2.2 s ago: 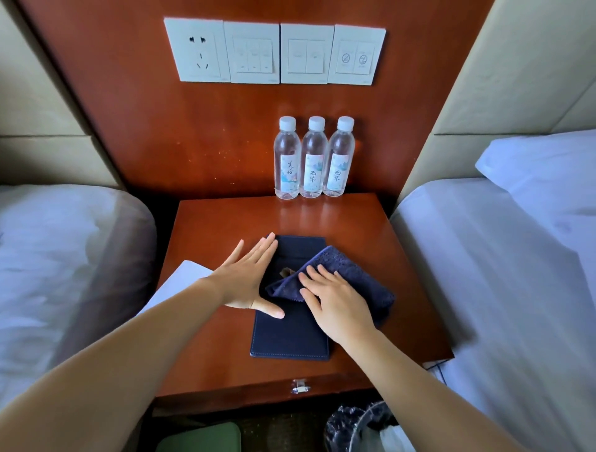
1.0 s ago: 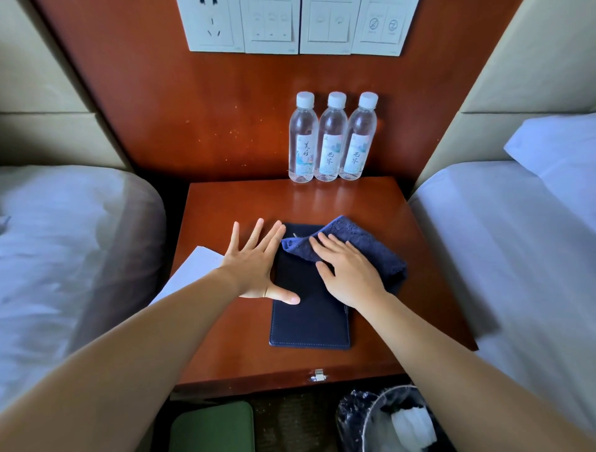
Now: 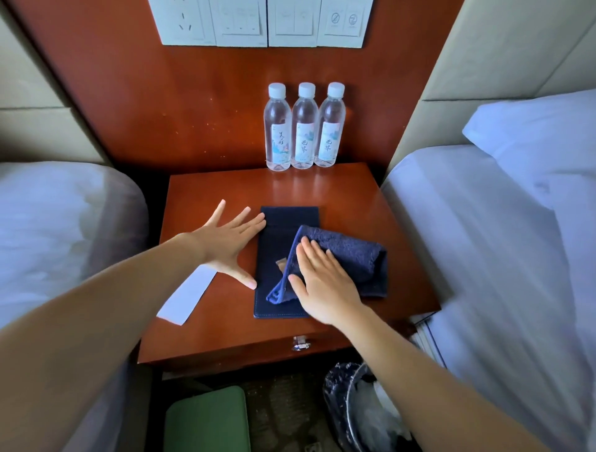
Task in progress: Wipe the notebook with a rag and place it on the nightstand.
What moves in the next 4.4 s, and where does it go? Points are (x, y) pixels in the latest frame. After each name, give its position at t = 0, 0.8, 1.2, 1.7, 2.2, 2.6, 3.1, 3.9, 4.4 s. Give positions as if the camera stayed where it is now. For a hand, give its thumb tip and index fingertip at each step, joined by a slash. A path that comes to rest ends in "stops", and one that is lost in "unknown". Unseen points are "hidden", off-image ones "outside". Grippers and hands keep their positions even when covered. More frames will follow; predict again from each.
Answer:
dark blue notepad holder: (286, 259) (299, 257) (295, 263) (302, 264) (322, 250) (310, 250) (318, 249) (319, 240) (318, 243)
blue rag: (333, 265) (356, 268) (364, 267) (375, 265) (386, 255) (372, 245) (384, 228) (368, 215) (320, 210)
left hand: (260, 287)/(266, 218) (284, 284)/(264, 218) (261, 291)/(255, 239) (279, 275)/(283, 229) (273, 262)/(274, 222) (268, 270)/(272, 230) (271, 283)/(270, 226) (276, 277)/(273, 227) (278, 276)/(260, 221)
right hand: (292, 272)/(300, 239) (323, 284)/(320, 251) (328, 278)/(331, 247) (344, 279)/(340, 248) (351, 262)/(353, 234) (327, 247)/(335, 222) (354, 241)/(364, 221) (340, 228)/(353, 207) (281, 235)/(286, 208)

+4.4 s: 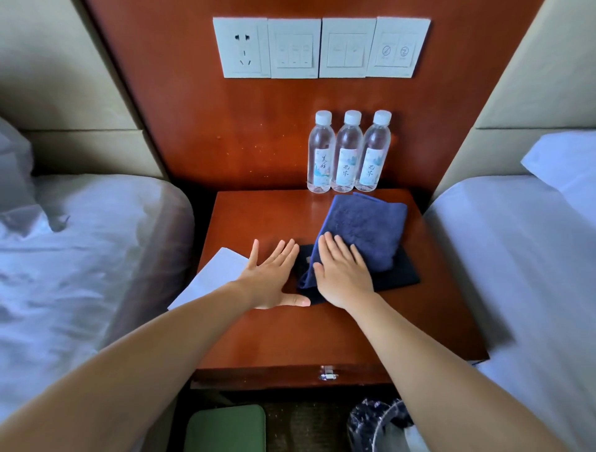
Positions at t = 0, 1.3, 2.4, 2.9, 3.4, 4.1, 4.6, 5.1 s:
dark blue notepad holder: (354, 270) (357, 270) (358, 267) (357, 262) (325, 258) (319, 245) (311, 265) (326, 268)
blue rag: (359, 237) (349, 231) (355, 269) (420, 260) (421, 265) (421, 265) (421, 265) (413, 266)
left hand: (311, 300)/(297, 242) (314, 308)/(297, 242) (309, 314)/(296, 243) (328, 301)/(301, 241) (286, 298)/(281, 230) (252, 262)/(257, 249) (241, 273)/(268, 266) (279, 297)/(279, 254)
right hand: (317, 258)/(323, 231) (317, 257)/(316, 232) (330, 298)/(324, 271) (389, 276)/(395, 249) (362, 243)/(374, 219) (383, 212)/(379, 219) (367, 279)/(362, 276) (432, 242)/(424, 240)

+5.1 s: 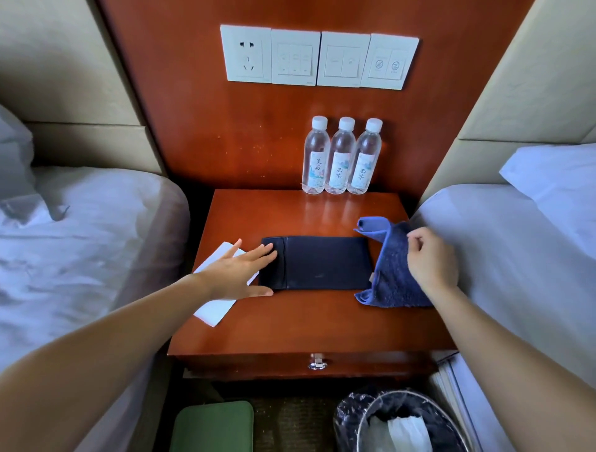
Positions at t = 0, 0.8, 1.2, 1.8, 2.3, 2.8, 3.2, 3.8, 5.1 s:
blue rag: (399, 263) (382, 268) (330, 255) (352, 258) (320, 262) (393, 289) (333, 276) (329, 264) (335, 265)
left hand: (273, 289)/(274, 249) (277, 288)/(273, 236) (276, 287)/(272, 236) (276, 288)/(272, 236) (276, 291)/(270, 235) (277, 294)/(274, 237) (278, 293)/(274, 236) (277, 294)/(264, 232) (277, 298)/(272, 237)
right hand: (417, 241)/(409, 239) (337, 260)/(352, 241) (284, 253)/(287, 228) (302, 250)/(310, 227) (275, 276)/(273, 255) (348, 284)/(355, 267) (280, 274)/(287, 247) (277, 262)/(272, 239) (283, 255)/(284, 232)

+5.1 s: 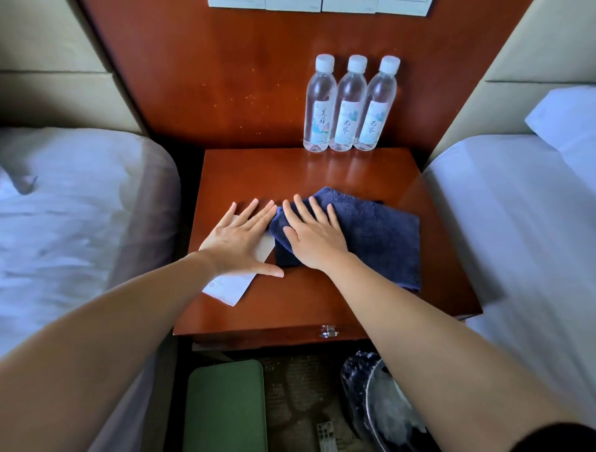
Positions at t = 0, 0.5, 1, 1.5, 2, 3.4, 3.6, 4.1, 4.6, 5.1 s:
dark blue notepad holder: (331, 233) (331, 233) (331, 233) (327, 236) (316, 181) (313, 248) stops
blue rag: (352, 236) (419, 241) (428, 245) stops
white sheet of paper: (237, 267) (237, 267) (237, 267) (237, 267) (237, 267) (237, 267) (221, 272) (235, 285) (289, 263) (300, 265)
left hand: (285, 271)/(275, 203) (285, 271)/(276, 203) (279, 267)/(262, 207) (236, 233)/(243, 210) (260, 218)/(253, 204) (230, 238)/(209, 226) (213, 254)/(185, 235) (216, 254)/(203, 241) (266, 233)/(259, 240) (287, 231)/(285, 235)
right hand: (289, 224)/(287, 198) (378, 218)/(382, 196) (361, 225)/(365, 191) (292, 269)/(299, 237) (316, 157)/(312, 149) (312, 221)/(300, 210) (262, 251)/(263, 244) (246, 250)/(241, 253) (306, 218)/(307, 222) (328, 223)/(320, 224)

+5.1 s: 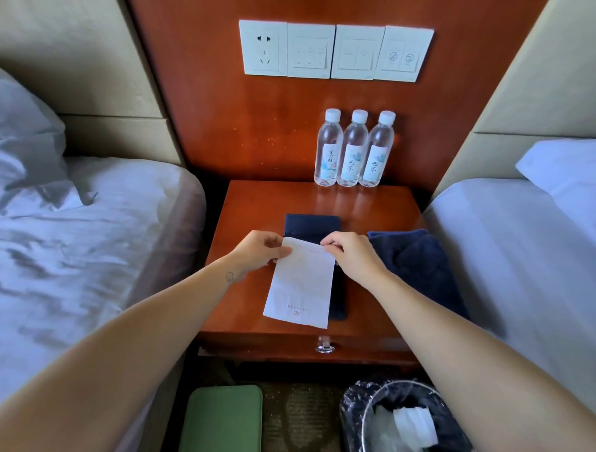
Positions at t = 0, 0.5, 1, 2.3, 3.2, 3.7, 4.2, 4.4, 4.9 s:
dark blue notepad holder: (315, 265) (315, 265) (315, 265) (311, 277) (308, 243) (334, 219) (340, 213) stops
blue rag: (414, 268) (414, 268) (414, 268) (414, 268) (414, 268) (414, 268) (414, 268) (422, 276) (432, 285)
white sheet of paper: (302, 281) (307, 274) (310, 270) (310, 278) (307, 244) (335, 218) (340, 216) stops
left hand: (291, 247)/(289, 251) (290, 249)/(295, 241) (303, 272)/(290, 238) (300, 276)/(289, 234) (298, 275)/(288, 228) (322, 248)/(317, 212) (335, 237)/(332, 203) (379, 244)/(372, 230) (384, 257)/(375, 247)
right hand: (328, 244)/(321, 245) (334, 239)/(323, 236) (333, 240)/(328, 234) (327, 255)/(333, 249) (318, 276)/(316, 243) (351, 243)/(351, 231) (383, 225)/(377, 216) (412, 239)/(406, 234) (396, 242)/(398, 240)

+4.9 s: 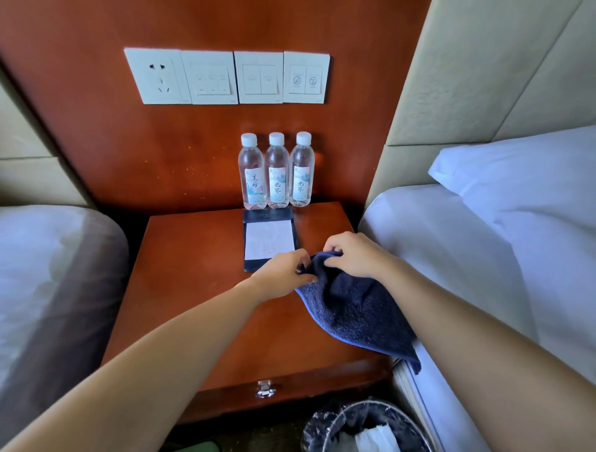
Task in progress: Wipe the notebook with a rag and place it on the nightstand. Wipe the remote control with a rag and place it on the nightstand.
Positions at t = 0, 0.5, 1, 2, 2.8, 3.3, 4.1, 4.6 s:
blue rag: (359, 306) (289, 278) (201, 222) (199, 405) (222, 363) (233, 308) (280, 309) (279, 322)
left hand: (316, 280)/(306, 270) (267, 224)/(259, 222) (160, 152)/(154, 148) (109, 365)/(111, 360) (140, 344)/(130, 337) (177, 287)/(166, 255) (267, 327)/(260, 285) (261, 367)/(248, 311)
right hand: (325, 262)/(326, 261) (326, 209)/(315, 203) (335, 180)/(326, 174) (308, 345)/(290, 352) (292, 328)/(295, 312) (285, 276)/(286, 252) (294, 318)/(298, 284) (299, 355)/(310, 307)

